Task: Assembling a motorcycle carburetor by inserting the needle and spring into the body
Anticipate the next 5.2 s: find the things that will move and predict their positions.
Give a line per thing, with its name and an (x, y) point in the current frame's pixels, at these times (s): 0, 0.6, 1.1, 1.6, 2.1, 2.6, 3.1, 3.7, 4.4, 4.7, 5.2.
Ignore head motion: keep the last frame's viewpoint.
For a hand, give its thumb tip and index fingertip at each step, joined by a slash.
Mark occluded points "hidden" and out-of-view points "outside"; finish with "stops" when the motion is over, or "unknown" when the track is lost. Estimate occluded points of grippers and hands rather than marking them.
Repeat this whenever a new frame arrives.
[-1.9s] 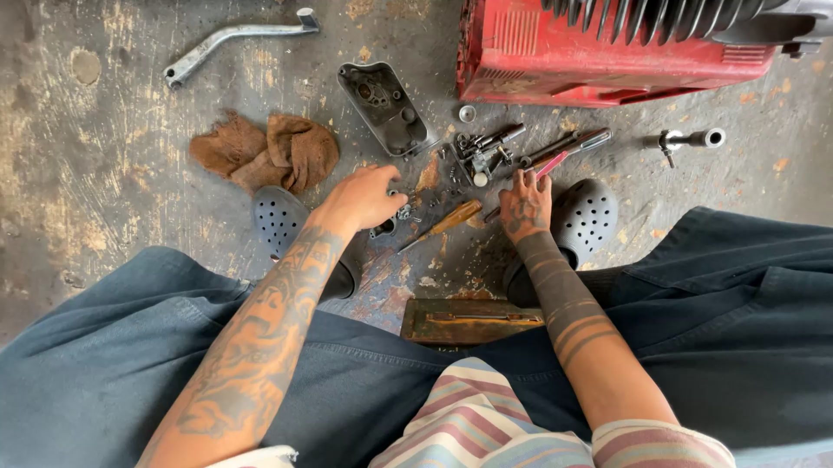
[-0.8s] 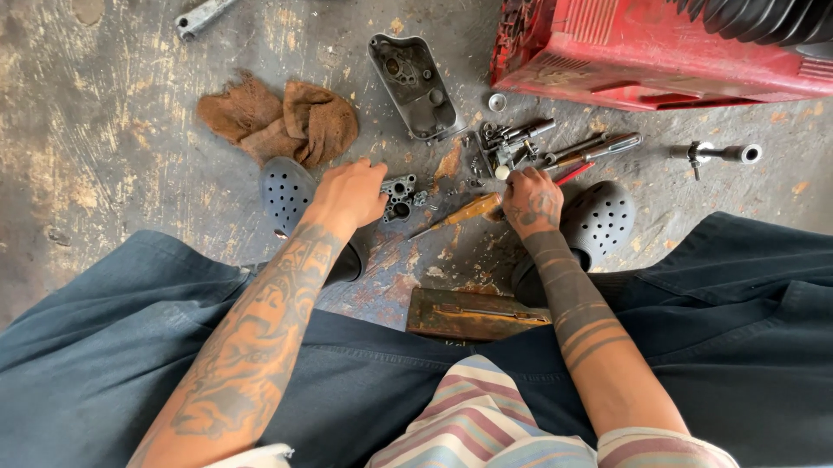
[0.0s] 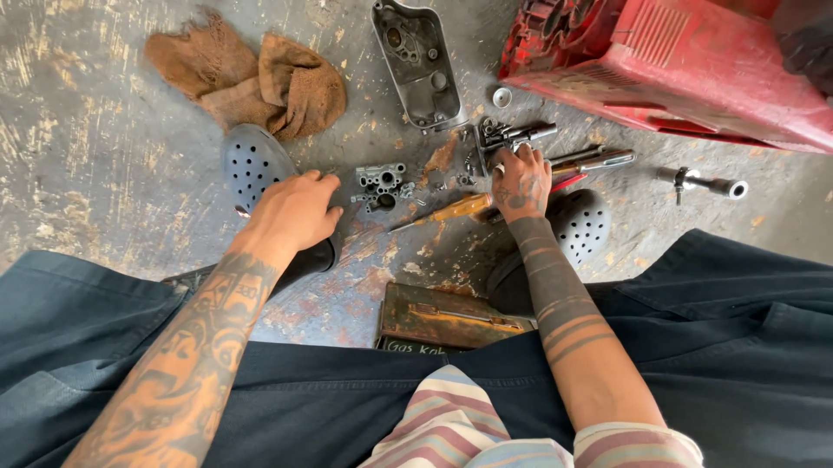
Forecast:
small metal screw: hidden hidden hidden (488, 161) (464, 154) hidden hidden hidden (402, 156) (439, 206) (567, 314)
left hand: (337, 212)/(333, 182) (339, 208)/(337, 178) (345, 211)/(341, 180) (361, 207)/(359, 182) (401, 198)/(406, 174) (356, 204)/(356, 180) (352, 224)/(348, 201) (345, 231)/(345, 208) (398, 190)/(404, 115) (420, 234)/(450, 173) (526, 376)/(595, 357)
right hand: (498, 174)/(500, 163) (500, 177)/(499, 162) (479, 171)/(484, 162) (481, 168)/(485, 159) (464, 156)/(466, 158) (425, 172)/(419, 159) (400, 165)/(395, 153) (392, 154)/(393, 161) (406, 157)/(394, 157) (448, 212)/(435, 194) (553, 327)/(559, 304)

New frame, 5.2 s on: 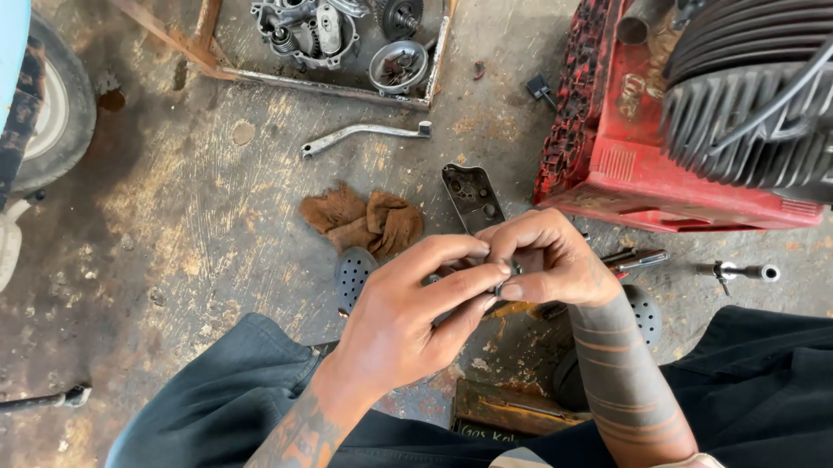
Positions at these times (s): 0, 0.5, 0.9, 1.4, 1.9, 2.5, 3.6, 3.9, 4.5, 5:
red toothbrush: (617, 274) (617, 274) (617, 274) (587, 294) outside hidden hidden hidden hidden hidden
small metal screw: (505, 276) (540, 267) (513, 222) (596, 224) (704, 206) (779, 63) (592, 107) (577, 120) (563, 134) (558, 118)
left hand: (483, 305)/(502, 274) (536, 281)/(556, 246) (517, 246)/(515, 219) (589, 250)/(605, 215) (714, 225)/(720, 189) (744, 126)/(749, 70) (590, 154)/(560, 60) (575, 164)/(555, 69) (564, 168)/(548, 100) (546, 143)/(516, 110)
right hand: (508, 296)/(511, 284) (543, 273)/(535, 265) (556, 262)/(560, 259) (565, 306)/(557, 291) (637, 286)/(625, 258) outside (647, 132)/(641, 114) (646, 139)/(637, 114) (633, 154)/(645, 126) (650, 140)/(652, 123)

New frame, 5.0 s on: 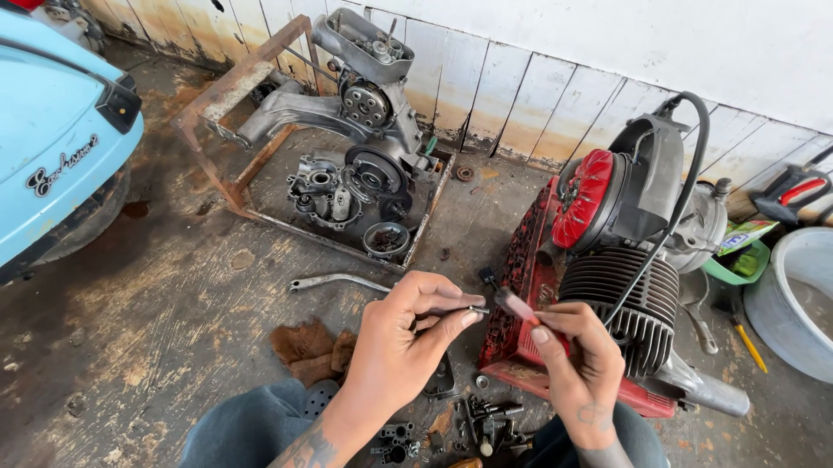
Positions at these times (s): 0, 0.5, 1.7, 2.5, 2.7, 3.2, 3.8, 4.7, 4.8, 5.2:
red toothbrush: (543, 328) (539, 333) (542, 334) (538, 338) (526, 348) (514, 332) (512, 349) (532, 334) (535, 334) (542, 340)
small metal screw: (476, 309) (479, 314) (486, 317) (487, 327) hidden hidden hidden (494, 322) (495, 323) (495, 331)
left hand: (469, 321)/(455, 300) (474, 324)/(465, 306) (471, 323)/(488, 316) (478, 340)/(493, 309) (496, 352)/(509, 334) (496, 341)/(505, 324) (481, 325)/(488, 314) (491, 343)/(499, 308) (492, 342)/(499, 310) (499, 348)/(502, 316)
right hand: (537, 333)/(537, 323) (527, 340)/(528, 331) (532, 342)/(537, 325) (523, 345)/(527, 327) (516, 355)/(516, 339) (515, 343)/(510, 333) (519, 345)/(512, 352) (536, 343)/(528, 342) (537, 343)/(530, 337) (532, 347)/(533, 333)

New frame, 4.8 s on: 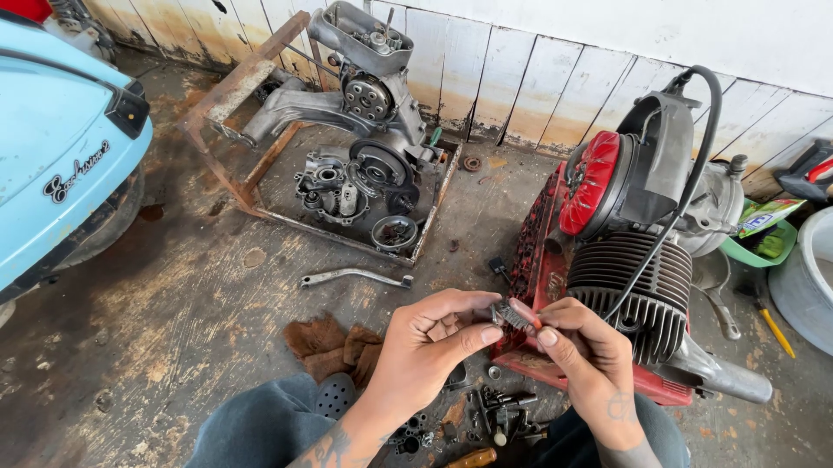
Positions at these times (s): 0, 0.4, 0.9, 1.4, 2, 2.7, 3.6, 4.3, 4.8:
red toothbrush: (540, 328) (547, 333) (572, 345) (568, 358) (569, 356) (569, 357) (556, 361) (533, 452) (543, 444)
small metal screw: (496, 317) (495, 325) (498, 338) hidden hidden hidden hidden hidden hidden
left hand: (493, 337)/(500, 304) (500, 343)/(503, 310) (495, 352)/(500, 325) (494, 372)/(503, 345) (493, 364)/(495, 342) (495, 366)/(497, 344) (467, 332)/(466, 329) (361, 407)/(373, 403) (400, 392)/(403, 394)
right hand: (543, 337)/(536, 331) (538, 341)/(538, 327) (570, 355)/(568, 334) (564, 369)/(561, 348) (564, 368)/(561, 347) (562, 369)/(558, 347) (559, 370)/(559, 353) (531, 455)/(533, 446) (524, 445)/(529, 441)

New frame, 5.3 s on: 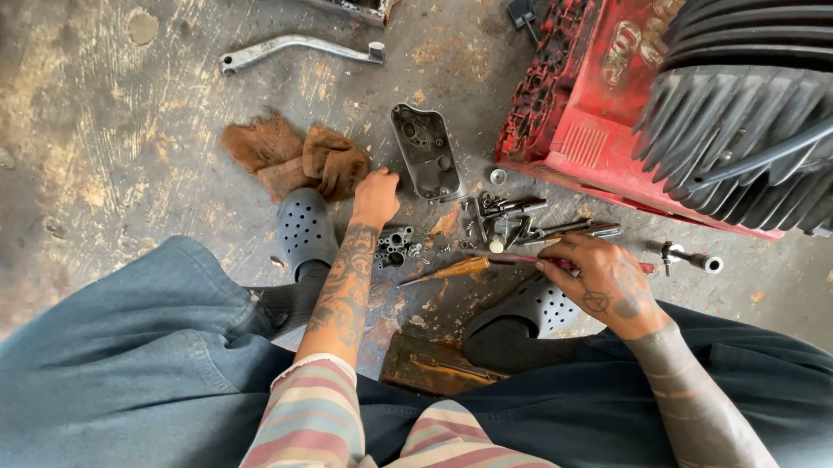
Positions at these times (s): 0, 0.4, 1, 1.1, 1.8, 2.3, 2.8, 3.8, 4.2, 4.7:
red toothbrush: (562, 263) (568, 260) (578, 259) (576, 259) (588, 254) (668, 284) (751, 318) (771, 294) (793, 316) (777, 305)
small metal carburetor jet: hidden hidden hidden hidden hidden (592, 352) (675, 421) (636, 375) (635, 389) (649, 403)
left hand: (392, 192)/(396, 181) (437, 205)/(433, 201) (467, 222)/(470, 222) (470, 221)/(472, 223) (425, 154)/(432, 152) (570, 373)/(611, 337) (587, 430)/(715, 417) (583, 403)/(691, 320) (579, 415)/(688, 328) (581, 433)/(714, 377)
right hand: (543, 267)/(543, 259) (548, 262)/(553, 252) (557, 261)/(560, 249) (558, 260)/(561, 250) (574, 258)/(573, 245) (638, 286)/(637, 269) (699, 330)/(740, 298) (731, 287)/(789, 270) (746, 309)/(812, 302) (740, 304)/(798, 289)

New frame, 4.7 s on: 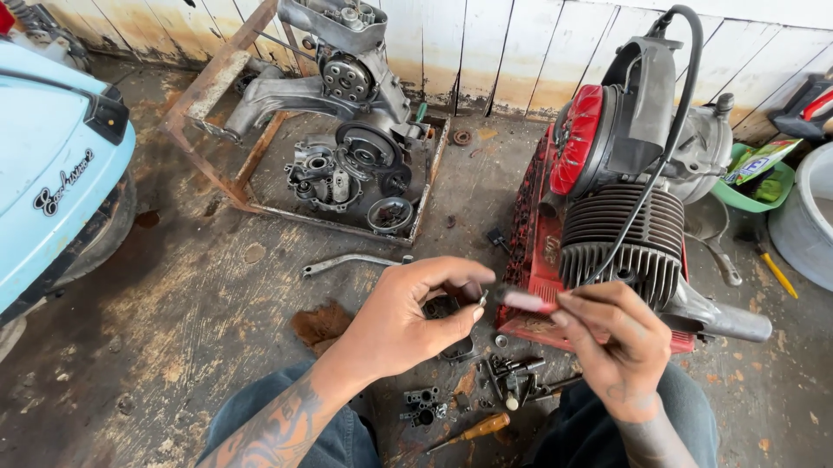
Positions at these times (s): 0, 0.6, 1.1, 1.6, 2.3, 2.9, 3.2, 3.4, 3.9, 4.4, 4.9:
red toothbrush: (562, 311) (543, 315) (541, 321) (530, 321) (553, 322) (525, 349) (539, 386) (553, 392) (565, 398) (556, 398) (555, 398)
small metal carburetor jet: (483, 299) (485, 301) hidden hidden (494, 300) (437, 282) hidden hidden hidden hidden hidden
left hand: (472, 321)/(490, 283) (479, 321)/(490, 292) (478, 327)/(482, 310) (467, 325)/(483, 303) (486, 308)/(493, 294) (426, 277)/(435, 280) (393, 359)/(397, 357) (350, 380)/(355, 378) (390, 358)/(388, 358) (403, 367)/(407, 363) (400, 366)/(403, 364)
right hand: (554, 316)/(561, 300) (538, 327)/(542, 308) (538, 335)/(538, 311) (530, 331)/(526, 315) (550, 340)/(551, 321) (530, 359)/(529, 342) (545, 395)/(542, 379) (556, 402)/(554, 387) (567, 405)/(564, 391) (559, 406)/(552, 393) (558, 407)/(552, 392)

